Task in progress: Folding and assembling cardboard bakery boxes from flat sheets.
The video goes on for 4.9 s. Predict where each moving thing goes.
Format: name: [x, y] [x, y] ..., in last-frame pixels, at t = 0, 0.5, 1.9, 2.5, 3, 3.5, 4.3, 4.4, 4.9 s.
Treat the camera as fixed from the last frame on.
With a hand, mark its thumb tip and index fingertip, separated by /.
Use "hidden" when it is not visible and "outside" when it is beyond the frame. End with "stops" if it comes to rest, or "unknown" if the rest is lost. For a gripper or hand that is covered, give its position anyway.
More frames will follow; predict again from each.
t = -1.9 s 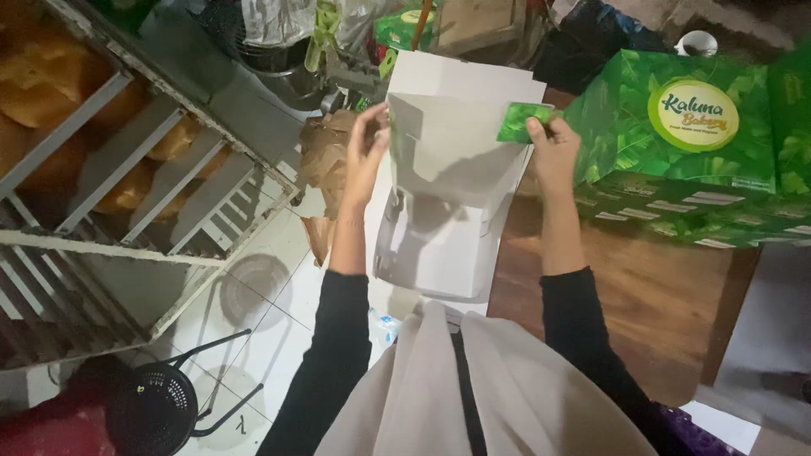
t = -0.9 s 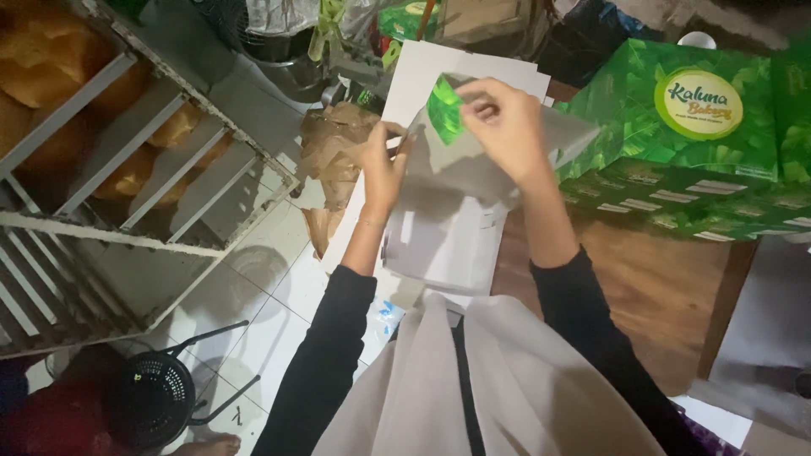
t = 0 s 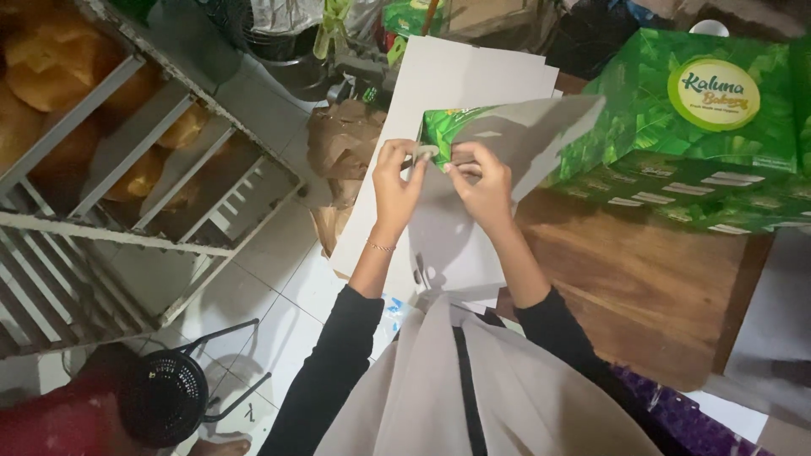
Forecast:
green Kaluna Bakery box: [479, 184] [479, 186] [492, 186] [473, 183] [468, 181] [464, 185] stops
left hand: [426, 158]/[421, 152] [438, 163]/[427, 167] [452, 172]/[437, 150] [426, 166]/[416, 161] [419, 161]/[406, 157] [410, 163]/[386, 118] [391, 167]/[378, 119] [392, 163]/[379, 117] [397, 143]/[377, 145]
right hand: [447, 168]/[453, 149] [449, 176]/[456, 163] [458, 162]/[464, 156] [436, 155]/[432, 148] [431, 160]/[427, 147] [415, 161]/[406, 148] [449, 182]/[446, 174] [473, 186]/[472, 180] [505, 149]/[532, 130]

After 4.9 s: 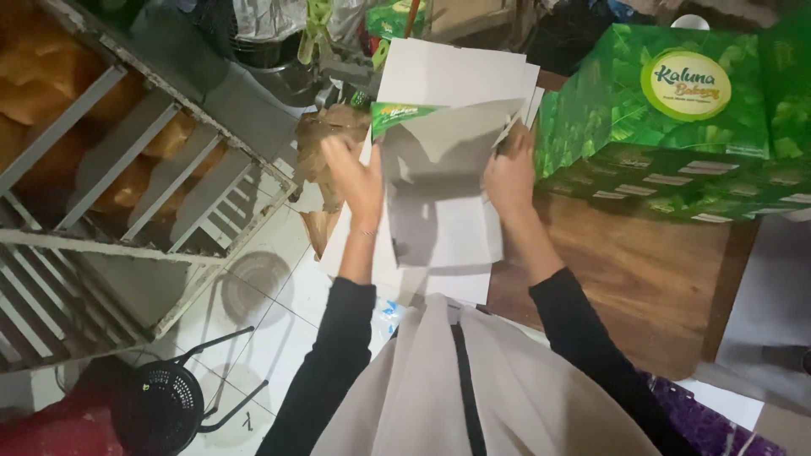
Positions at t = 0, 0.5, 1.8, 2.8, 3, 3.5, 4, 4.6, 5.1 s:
green Kaluna Bakery box: [446, 180] [437, 183] [431, 186] [410, 184] [407, 184] [413, 186] [427, 185] [435, 188] [434, 195]
left hand: [379, 145]/[359, 147] [487, 137]/[494, 125] [474, 177]/[484, 148] [444, 170]/[443, 168] [446, 175]/[435, 172] [446, 170]/[453, 159] [459, 168]/[460, 163] [470, 176]/[472, 168] [408, 174]/[414, 131]
right hand: [488, 148]/[513, 128] [495, 154]/[500, 129] [502, 154]/[504, 152] [462, 167]/[476, 174] [453, 171]/[468, 176] [468, 162]/[483, 164] [464, 170]/[490, 157] [499, 169]/[508, 162] [496, 176]/[504, 161]

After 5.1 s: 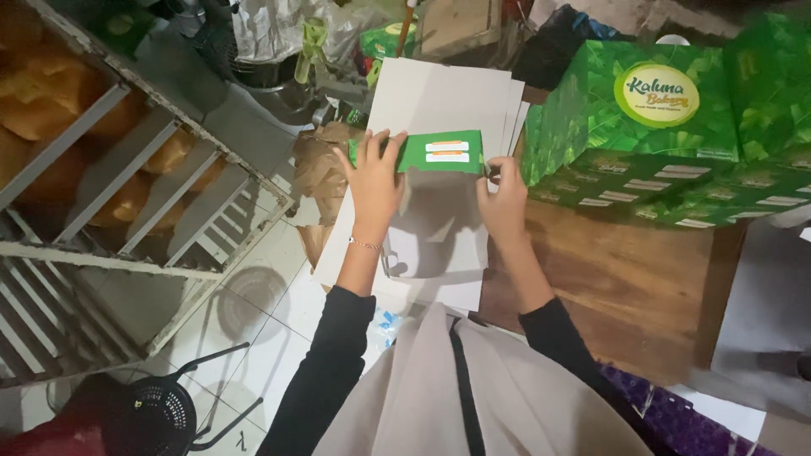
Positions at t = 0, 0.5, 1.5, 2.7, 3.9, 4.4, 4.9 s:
green Kaluna Bakery box: [424, 196] [429, 199] [438, 195] [435, 196] [440, 189] [436, 194] [431, 223]
left hand: [400, 177]/[405, 135] [399, 175]/[413, 137] [406, 165]/[423, 133] [394, 151]/[366, 133] [402, 191]/[378, 150] [371, 182]/[375, 167] [359, 217]/[380, 186]
right hand: [484, 179]/[491, 164] [493, 177]/[497, 164] [509, 170]/[511, 158] [497, 142]/[499, 134] [473, 187]/[510, 141] [488, 189]/[498, 164] [483, 199]/[469, 183]

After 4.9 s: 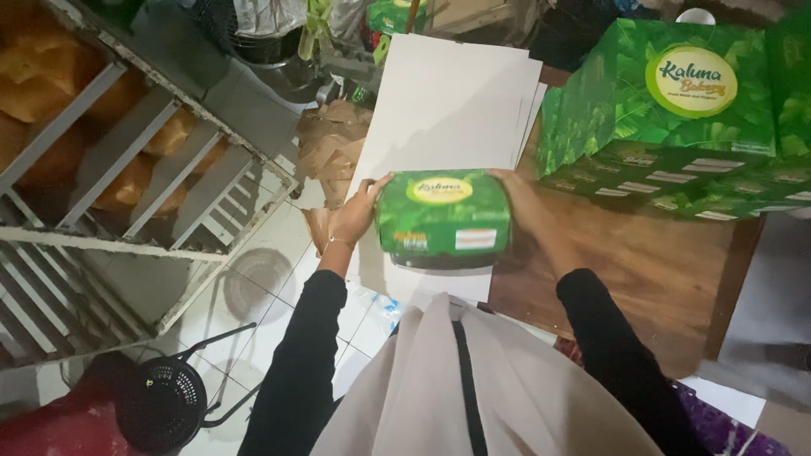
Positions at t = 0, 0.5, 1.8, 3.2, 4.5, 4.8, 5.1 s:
green Kaluna Bakery box: [444, 215] [442, 218] [444, 186] [464, 176] [720, 86] [721, 83] [718, 92]
left hand: [368, 208]/[390, 176] [401, 224]/[382, 220] [400, 205]/[391, 197] [409, 215]/[391, 185] [637, 125]/[609, 93] [626, 123]/[604, 93] [497, 142]/[499, 134]
right hand: [498, 191]/[483, 173] [488, 224]/[500, 216] [479, 207]/[496, 203] [539, 207]/[538, 183] [776, 178]/outside [768, 187]/outside [650, 235]/[683, 214]

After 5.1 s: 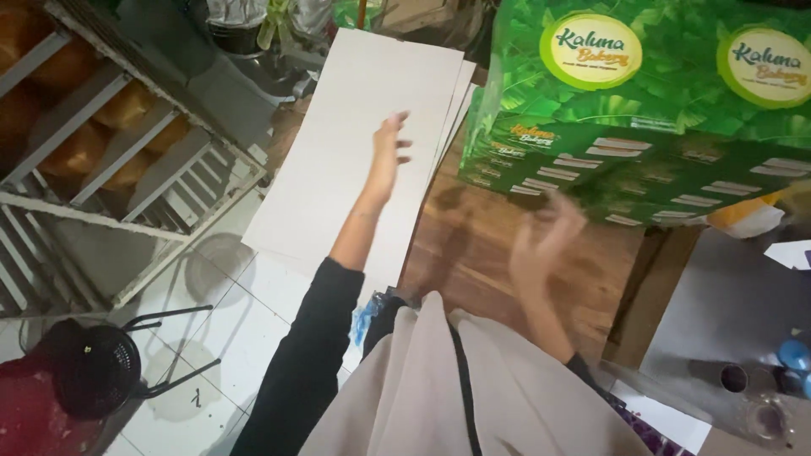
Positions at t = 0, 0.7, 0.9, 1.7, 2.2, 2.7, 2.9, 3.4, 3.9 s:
flat white cardboard sheet: [359, 155] [378, 159] [382, 151] [381, 142] [378, 148] [377, 148] [374, 147] [383, 152] [382, 140]
left hand: [393, 114]/[408, 112] [303, 221]/[286, 205] [299, 221]/[284, 207] [279, 202]/[283, 203] [297, 214]/[288, 203] [276, 215]/[267, 199] [310, 252]/[323, 218] [338, 216]/[342, 202] [349, 222]/[348, 197]
right hand: [530, 213]/[553, 191] [412, 261]/[433, 245] [409, 258]/[433, 246] [426, 233]/[432, 220] [389, 247]/[422, 216] [372, 252]/[360, 242] [372, 248]/[361, 242] [384, 225]/[380, 217] [383, 228]/[380, 210]

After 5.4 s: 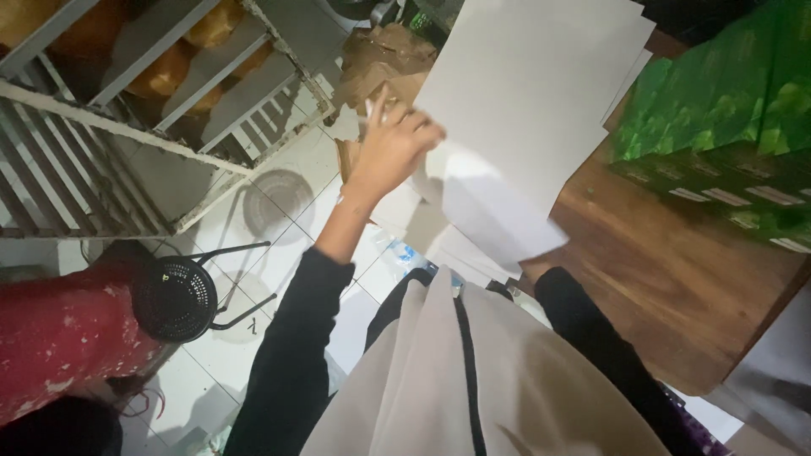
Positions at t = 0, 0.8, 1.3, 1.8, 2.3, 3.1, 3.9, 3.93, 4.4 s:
flat white cardboard sheet: [507, 139] [512, 127] [506, 132] [506, 122] [505, 126] [504, 134] [487, 137] [487, 136] [473, 144]
left hand: [434, 145]/[440, 137] [442, 155]/[430, 131] [434, 181]/[414, 157] [455, 205]/[422, 158] [457, 210]/[424, 167] [449, 210]/[424, 195] [379, 179]/[396, 177] [366, 183]/[385, 179] [341, 221]/[338, 219]
right hand: [537, 203]/[509, 190] [573, 201]/[559, 192] [524, 217]/[537, 201] [460, 236]/[465, 206] [528, 168]/[562, 129] [528, 140]/[550, 139] [441, 220]/[434, 190] [433, 228]/[424, 201] [385, 278]/[385, 259]

